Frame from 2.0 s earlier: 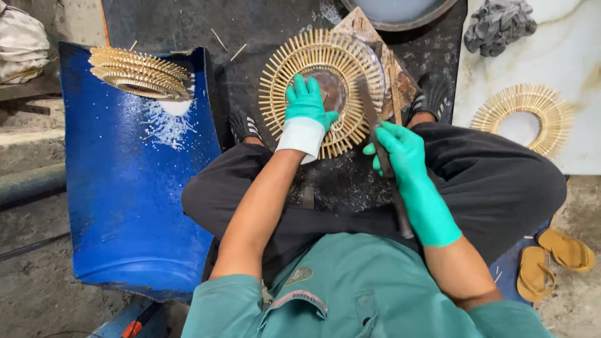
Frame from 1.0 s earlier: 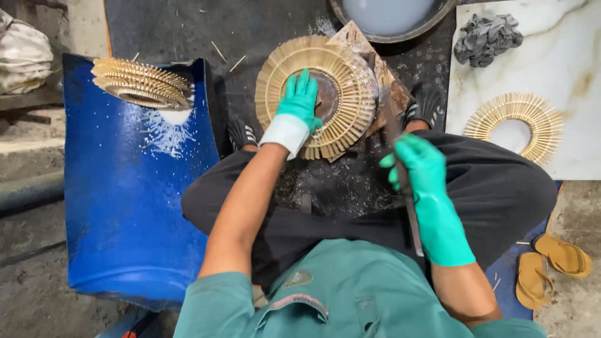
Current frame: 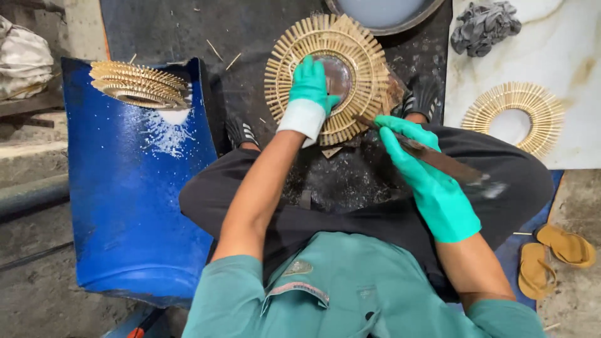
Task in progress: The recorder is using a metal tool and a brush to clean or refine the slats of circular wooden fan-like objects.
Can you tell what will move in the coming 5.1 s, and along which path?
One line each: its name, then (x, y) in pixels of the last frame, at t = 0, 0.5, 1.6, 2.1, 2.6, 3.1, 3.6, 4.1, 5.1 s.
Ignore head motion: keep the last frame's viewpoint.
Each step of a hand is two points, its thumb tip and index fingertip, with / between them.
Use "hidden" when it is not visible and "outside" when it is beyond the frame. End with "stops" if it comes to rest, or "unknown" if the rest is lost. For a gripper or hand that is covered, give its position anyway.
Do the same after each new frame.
spoked bamboo ring on a round wooden disc: (326, 80) (328, 96) (329, 93) (321, 95) (318, 97) (319, 98) (315, 96) (303, 101) (312, 112)
long flat dark metal tool: (427, 155) (444, 164) (397, 165) (397, 155) (391, 145) (412, 107) (361, 40) stops
left hand: (338, 100)/(319, 61) (337, 115)/(331, 78) (339, 117)/(316, 80) (333, 119)/(314, 78) (324, 123)/(322, 82) (282, 107)/(274, 92) (284, 101)/(275, 90) (281, 78)/(270, 86) (284, 105)/(280, 109)
right hand: (389, 138)/(381, 120) (398, 143)/(394, 132) (399, 144)/(401, 129) (398, 132)/(396, 116) (389, 132)/(386, 119) (411, 93)/(421, 70) (382, 54)/(386, 42) (302, 72)/(322, 75) (298, 79)/(319, 77)

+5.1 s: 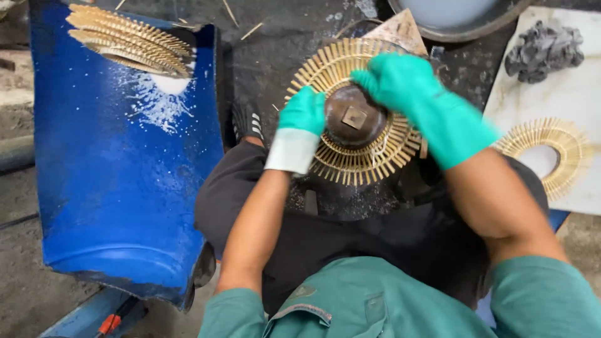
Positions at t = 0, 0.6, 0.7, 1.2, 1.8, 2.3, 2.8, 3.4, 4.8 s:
spoked bamboo ring on a round wooden disc: (354, 114) (352, 103) (355, 101) (365, 105) (365, 100) (375, 104) (381, 96) (381, 91) (365, 85)
left hand: (320, 95)/(313, 98) (325, 98)/(315, 69) (331, 97)/(318, 71) (324, 104)/(322, 87) (329, 105)/(323, 77) (348, 113)/(338, 78) (347, 92)/(352, 59) (336, 85)/(337, 64) (315, 98)/(316, 82)
right hand: (355, 77)/(375, 77) (365, 62)/(389, 67) (348, 70)/(374, 71) (379, 56)/(395, 51) (421, 45)/(436, 46) (361, 77)/(388, 71) (502, 16)/(513, 13) (544, 15)/(529, 32) outside/(458, 9)

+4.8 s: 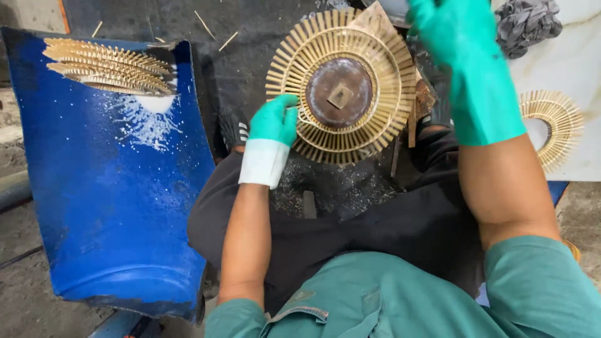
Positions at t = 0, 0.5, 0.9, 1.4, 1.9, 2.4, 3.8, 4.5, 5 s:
spoked bamboo ring on a round wooden disc: (340, 90) (333, 93) (332, 98) (335, 103) (335, 93) (343, 113) (332, 101) (337, 97) (331, 98)
left hand: (294, 108)/(292, 93) (311, 83)/(300, 57) (320, 82)/(312, 58) (299, 102)/(295, 80) (301, 108)/(295, 78) (344, 164)/(358, 138) (336, 130)/(327, 81) (335, 137)/(357, 85) (340, 122)/(337, 77)
right hand: outside/(414, 8) (356, 59)/(377, 66) (335, 63)/(357, 70) (362, 54)/(385, 63) (365, 58)/(381, 74) (455, 55)/(453, 70) (388, 79)/(410, 65) (435, 89)/(450, 78) (450, 86)/(463, 75)

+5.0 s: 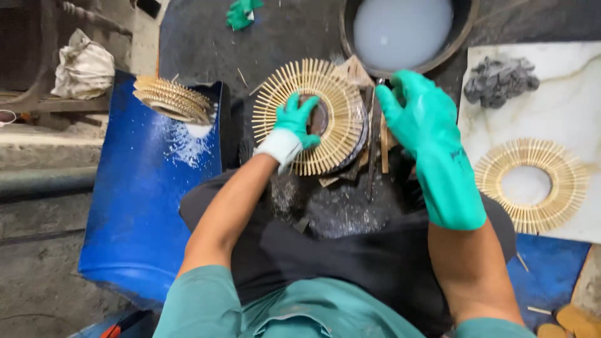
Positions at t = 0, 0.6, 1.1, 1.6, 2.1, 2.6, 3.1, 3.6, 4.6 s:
spoked bamboo ring on a round wooden disc: (309, 116) (306, 111) (268, 90) (313, 110) (326, 112) (326, 113) (328, 117) (330, 113) (326, 118)
left hand: (318, 138)/(314, 99) (307, 120)/(298, 100) (265, 93)/(269, 87) (211, 98)/(251, 87) (288, 122)/(278, 114) (291, 122)/(281, 119) (291, 126)/(289, 126) (300, 123)/(272, 96) (323, 121)/(307, 85)
right hand: (379, 89)/(392, 82) (379, 86)/(393, 77) (380, 80)/(395, 71) (389, 77)/(380, 80) (367, 88)/(372, 89) (375, 91)/(378, 100) (372, 96)/(376, 110) (399, 61)/(410, 54) (383, 82)/(401, 73)

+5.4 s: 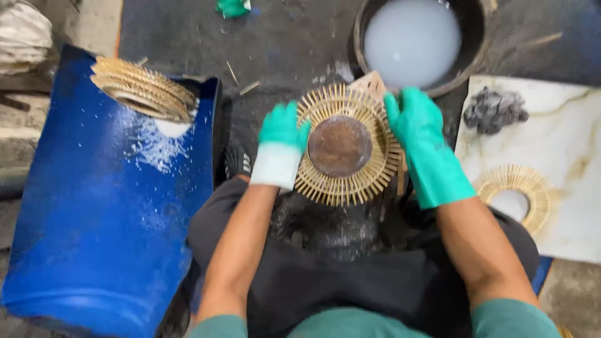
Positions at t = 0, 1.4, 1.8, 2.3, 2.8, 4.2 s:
spoked bamboo ring on a round wooden disc: (340, 146) (347, 147) (340, 142) (342, 140) (342, 147) (352, 139)
thin flat wooden stick: (402, 171) (402, 171) (402, 171) (402, 171) (402, 171) (408, 138)
left hand: (315, 124)/(297, 102) (307, 112)/(301, 109) (336, 136)/(307, 103) (339, 137)/(306, 96) (348, 144)/(329, 97) (349, 159)/(341, 112)
right hand: (385, 99)/(400, 102) (413, 62)/(425, 79) (335, 102)/(356, 99) (342, 84)/(356, 80) (356, 104)/(378, 111) (388, 164)/(414, 145)

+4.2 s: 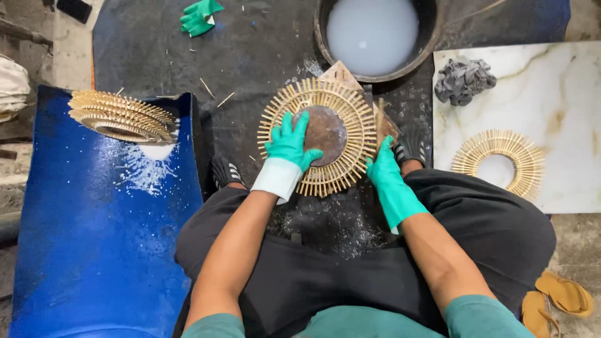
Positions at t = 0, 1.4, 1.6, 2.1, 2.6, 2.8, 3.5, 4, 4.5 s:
spoked bamboo ring on a round wooden disc: (317, 136) (305, 142) (305, 142) (311, 137) stops
long flat dark metal tool: (372, 146) (449, 111) (382, 135) (398, 134) (406, 129) (394, 135) (455, 147) (433, 200) (429, 205)
thin flat wooden stick: (379, 127) (324, 135) (347, 143) (369, 143) (394, 147) (388, 151) (403, 149) (361, 181) (362, 183)
left hand: (320, 156)/(305, 112) (313, 117)/(313, 110) (335, 130)/(337, 120) (336, 151)/(318, 120) (326, 161)/(308, 114) (324, 163)/(312, 117) (324, 159)/(315, 114) (324, 162)/(323, 116) (323, 163)/(327, 119)
right hand: (366, 155)/(387, 133) (399, 129)/(389, 129) (367, 142)/(363, 143) (379, 142)/(380, 146) (391, 146)/(400, 148) (381, 150)/(393, 151) (410, 142)/(404, 146) (369, 176)/(363, 168) (368, 180)/(364, 170)

